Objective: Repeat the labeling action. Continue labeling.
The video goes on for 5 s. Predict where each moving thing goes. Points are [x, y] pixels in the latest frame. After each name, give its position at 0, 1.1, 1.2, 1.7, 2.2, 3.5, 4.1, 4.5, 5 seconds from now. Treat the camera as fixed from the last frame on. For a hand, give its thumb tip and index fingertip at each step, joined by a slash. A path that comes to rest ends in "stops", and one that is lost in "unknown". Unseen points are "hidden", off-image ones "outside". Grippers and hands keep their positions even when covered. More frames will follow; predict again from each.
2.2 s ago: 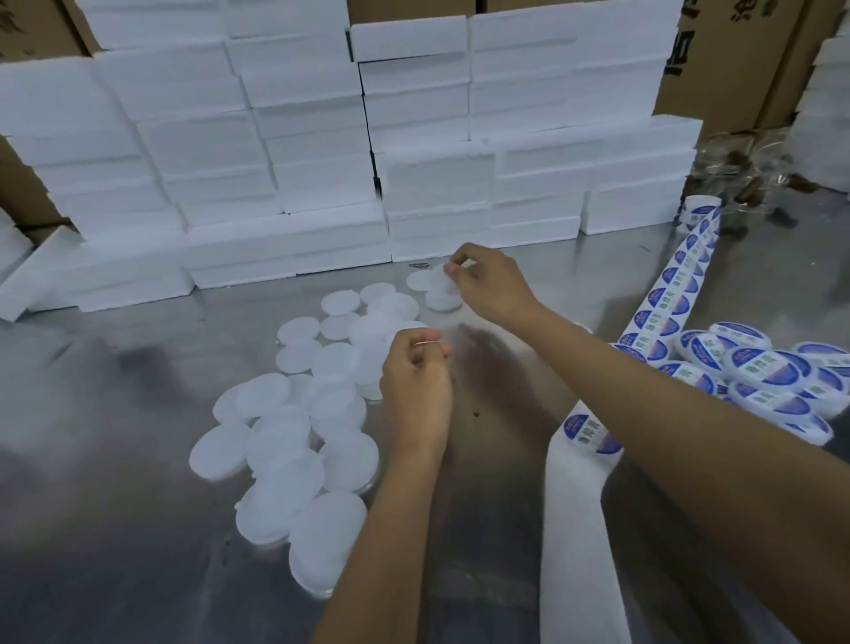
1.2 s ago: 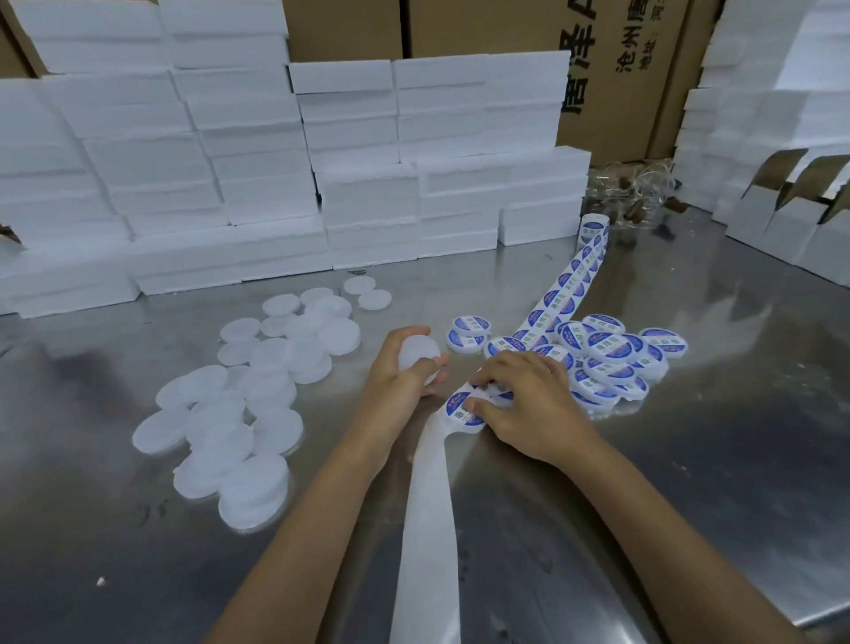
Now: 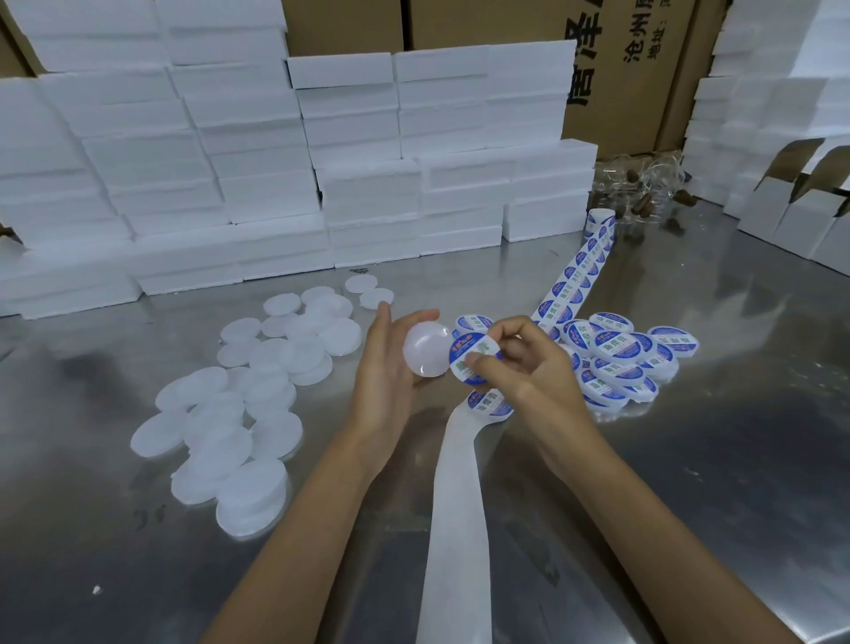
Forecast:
round white plastic lid: [428, 348] [465, 347] [466, 345] [479, 350] [471, 366] [613, 328] hidden hidden hidden
round white plastic lid: [376, 299] [376, 299] [376, 299] [376, 299] [376, 299] [376, 299] [376, 299] [375, 299] [360, 306]
round blue and white label: [474, 357] [465, 345] [466, 343] [479, 350] [471, 366] [613, 326] hidden hidden hidden
left hand: [389, 309]/[438, 322] [423, 309]/[478, 316] [425, 310]/[478, 313] [475, 364]/[474, 320] [471, 344]/[462, 342] [418, 368]/[435, 341] [378, 346]/[385, 330] [350, 341]/[359, 325] [342, 315]/[346, 316]
right hand: [468, 358]/[486, 348] [451, 363]/[493, 373] [453, 356]/[491, 387] [506, 336]/[513, 382] [491, 341]/[492, 375] [614, 328]/[626, 374] [423, 321]/[428, 323] [369, 304]/[389, 293] [355, 309]/[383, 291]

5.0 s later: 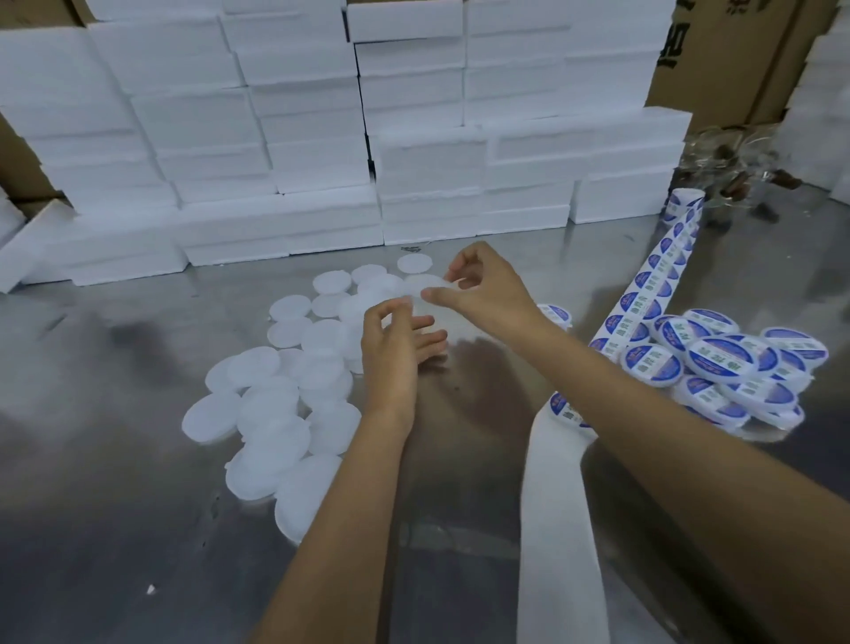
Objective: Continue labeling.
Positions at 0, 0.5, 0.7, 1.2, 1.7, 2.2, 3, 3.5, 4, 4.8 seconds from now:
round white plastic lid: [426, 288] [472, 354] [497, 364] [508, 362] [530, 374] [520, 351] [562, 360] [568, 360] [575, 363] [576, 362]
long backing strip of blue labels: [560, 429] [560, 429] [560, 429] [534, 451] [553, 464] [561, 446] stops
round blue and white label: [570, 410] [570, 410] [570, 410] [545, 426] [540, 433] [579, 362] [555, 357] [556, 355] [562, 359] [563, 358]
left hand: [407, 298]/[411, 300] [453, 336]/[469, 322] [486, 350]/[500, 333] [512, 357]/[522, 324] [521, 349]/[546, 336] [508, 314]/[519, 321] [529, 315]/[569, 327] [523, 309]/[575, 324] [572, 379]/[560, 318] [582, 359]/[563, 328]
right hand: [421, 291]/[451, 272] [568, 382]/[558, 366] [588, 399]/[593, 389] [548, 425]/[567, 404] [542, 432]/[542, 412] [583, 368]/[589, 352] [545, 359]/[569, 342] [548, 356]/[566, 364] [602, 333]/[604, 369] [598, 340]/[593, 378]

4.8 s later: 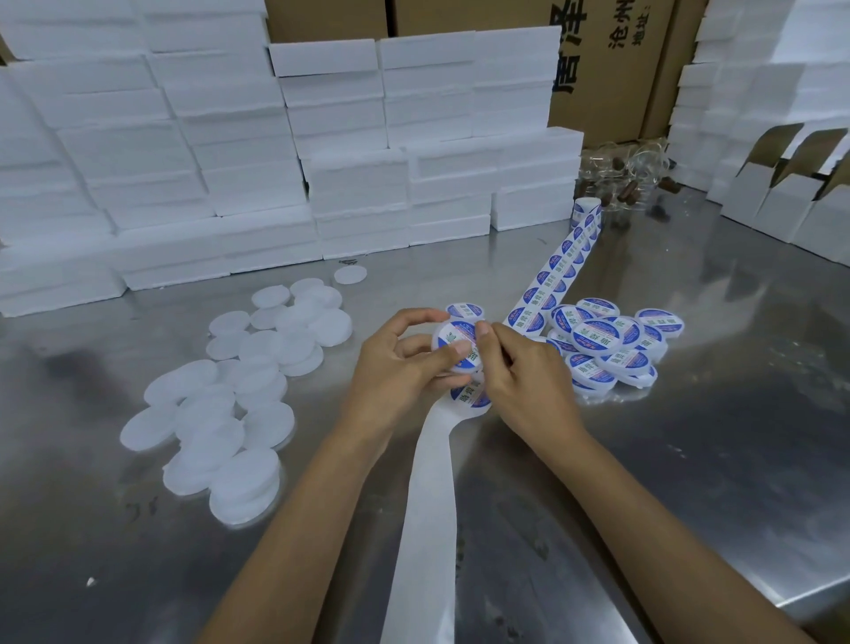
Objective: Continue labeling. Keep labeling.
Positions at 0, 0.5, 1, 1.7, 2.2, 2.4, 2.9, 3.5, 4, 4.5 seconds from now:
round white plastic lid: [458, 345] [454, 342] [597, 314] hidden hidden hidden hidden hidden hidden hidden
round white plastic lid: [331, 327] [331, 327] [331, 327] [331, 327] [344, 308] [358, 325] [418, 348] [416, 346] [424, 353] [426, 341]
round blue and white label: [458, 345] [454, 342] [597, 313] hidden hidden hidden hidden hidden hidden hidden
round blue and white label: [470, 393] [470, 393] [470, 393] [470, 393] [470, 393] [470, 393] [476, 394] [459, 396] [464, 376] [436, 339]
left hand: [467, 343]/[454, 320] [444, 339]/[449, 312] [384, 370]/[407, 333] [305, 344]/[305, 321] [302, 326]/[296, 315] [357, 317]/[356, 289] [433, 348]/[437, 324] [421, 328]/[431, 313] [424, 316]/[445, 322] [378, 299]/[433, 315]
right hand: [482, 328]/[482, 360] [466, 335]/[483, 372] [609, 320]/[624, 355] [344, 333]/[353, 310] [339, 323]/[349, 291] [356, 347]/[365, 303] [476, 389]/[478, 373] [455, 391]/[450, 367] [467, 368]/[481, 366] [430, 341]/[455, 331]

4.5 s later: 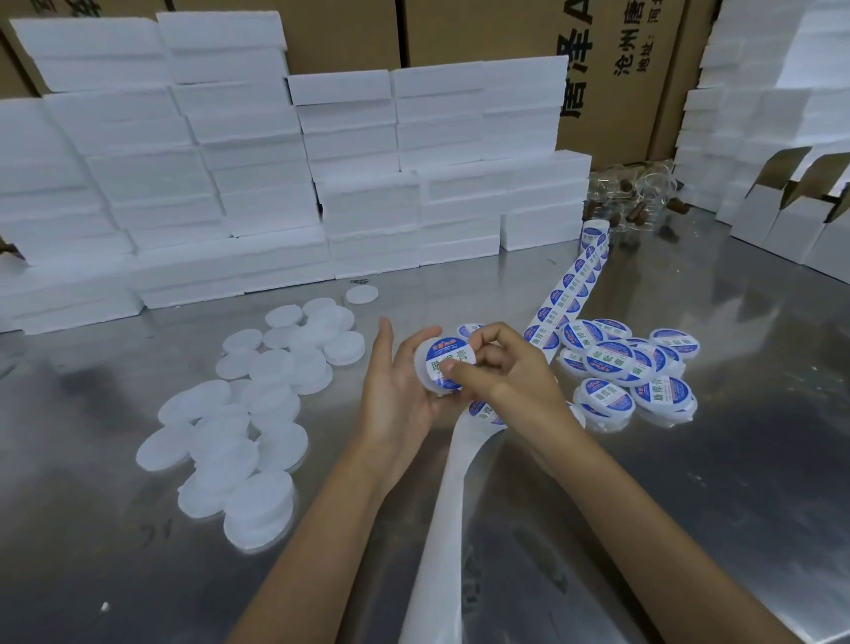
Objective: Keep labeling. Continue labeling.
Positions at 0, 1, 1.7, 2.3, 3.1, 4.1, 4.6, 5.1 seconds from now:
round white plastic lid: [440, 364] [453, 353] [457, 362] [476, 362] [532, 336] hidden hidden hidden
round white plastic lid: [344, 347] [344, 347] [344, 347] [344, 347] [344, 347] [339, 345] [346, 340] [440, 377]
round blue and white label: [450, 363] [453, 353] [457, 362] [476, 362] [532, 336] hidden hidden hidden
left hand: [392, 322]/[446, 337] [412, 318]/[460, 321] [460, 356]/[444, 349] [474, 380]/[472, 337] [428, 348]/[430, 364] [319, 367]/[309, 350] [339, 338]/[330, 333] [454, 383]/[462, 355]
right hand: [444, 364]/[469, 354] [451, 349]/[480, 385] [463, 351]/[495, 390] [499, 341]/[501, 378] [540, 332]/[563, 373] [332, 359]/[349, 329] [339, 361]/[357, 310] [501, 393]/[495, 375]

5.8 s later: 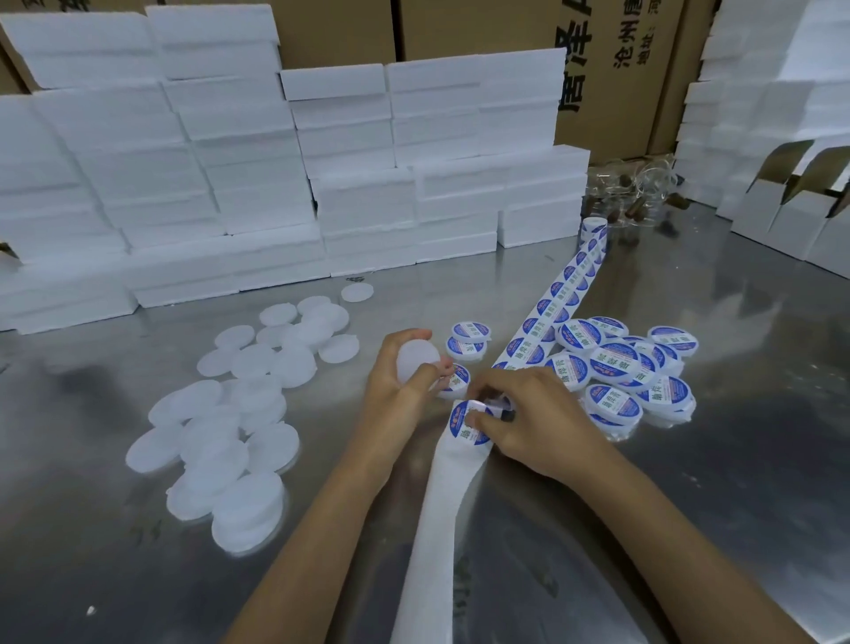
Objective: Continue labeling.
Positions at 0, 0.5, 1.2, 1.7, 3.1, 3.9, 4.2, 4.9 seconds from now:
round white plastic lid: [418, 363] [429, 377] [460, 370] [453, 368] [458, 372] [462, 384] [461, 372] [583, 339]
long backing strip of blue labels: [462, 445] [454, 423] [472, 444] stops
round blue and white label: [470, 421] [473, 400] [465, 367] [453, 367] [458, 373] [462, 385] [462, 372] [583, 338]
left hand: [443, 366]/[435, 337] [427, 354]/[443, 344] [418, 326]/[472, 337] [431, 328]/[473, 343] [470, 368]/[467, 342] [462, 366]/[454, 359] [443, 356]/[452, 343] [385, 375]/[400, 356]
right hand: [468, 410]/[469, 402] [474, 389]/[485, 385] [456, 371]/[483, 358] [451, 369]/[495, 353] [480, 355]/[489, 383] [471, 358]/[492, 391] [474, 360]/[500, 394] [584, 346]/[607, 374]

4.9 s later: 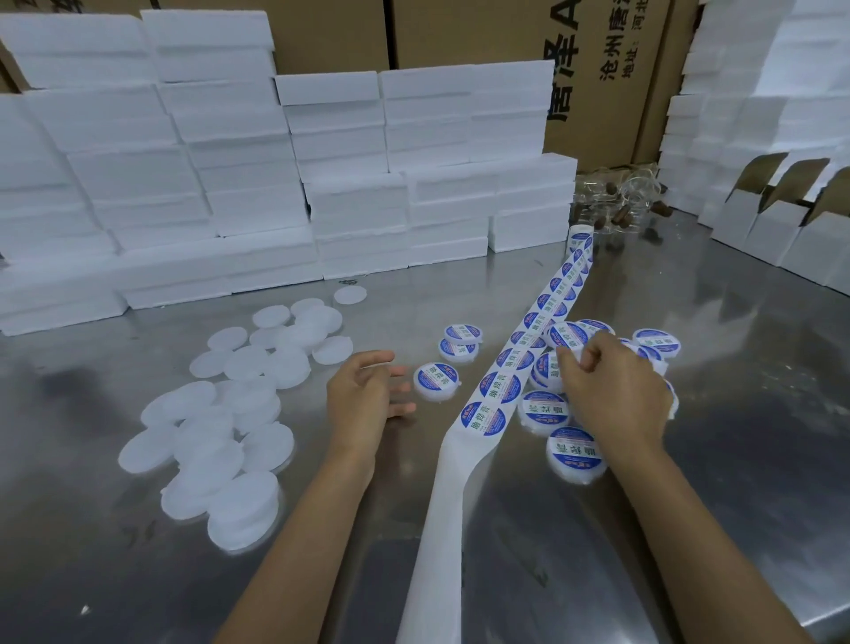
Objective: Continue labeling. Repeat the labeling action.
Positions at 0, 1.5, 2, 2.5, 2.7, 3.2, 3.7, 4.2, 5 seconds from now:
round white plastic lid: [332, 349] [404, 367] [419, 367] [420, 376] [417, 381] [418, 367] [435, 367] [436, 358] [435, 376]
long backing strip of blue labels: [467, 440] [467, 440] [459, 446] [444, 444] [448, 430] [450, 447] stops
round blue and white label: [483, 418] [483, 418] [468, 422] [453, 427] [460, 415] [445, 357] [436, 367] [436, 356] [435, 376]
left hand: [378, 376]/[393, 357] [415, 358]/[416, 335] [435, 372]/[434, 341] [431, 372]/[435, 351] [413, 347]/[433, 353] [385, 324]/[427, 337] [395, 325]/[455, 342] [399, 321]/[445, 329] [424, 351]/[427, 348]
right hand: [571, 347]/[593, 374] [489, 379]/[481, 377] [468, 422]/[463, 395] [455, 420]/[466, 411] [464, 407]/[477, 401] [443, 359]/[469, 345] [429, 367]/[457, 354] [419, 367]/[458, 380] [431, 365]/[471, 392]

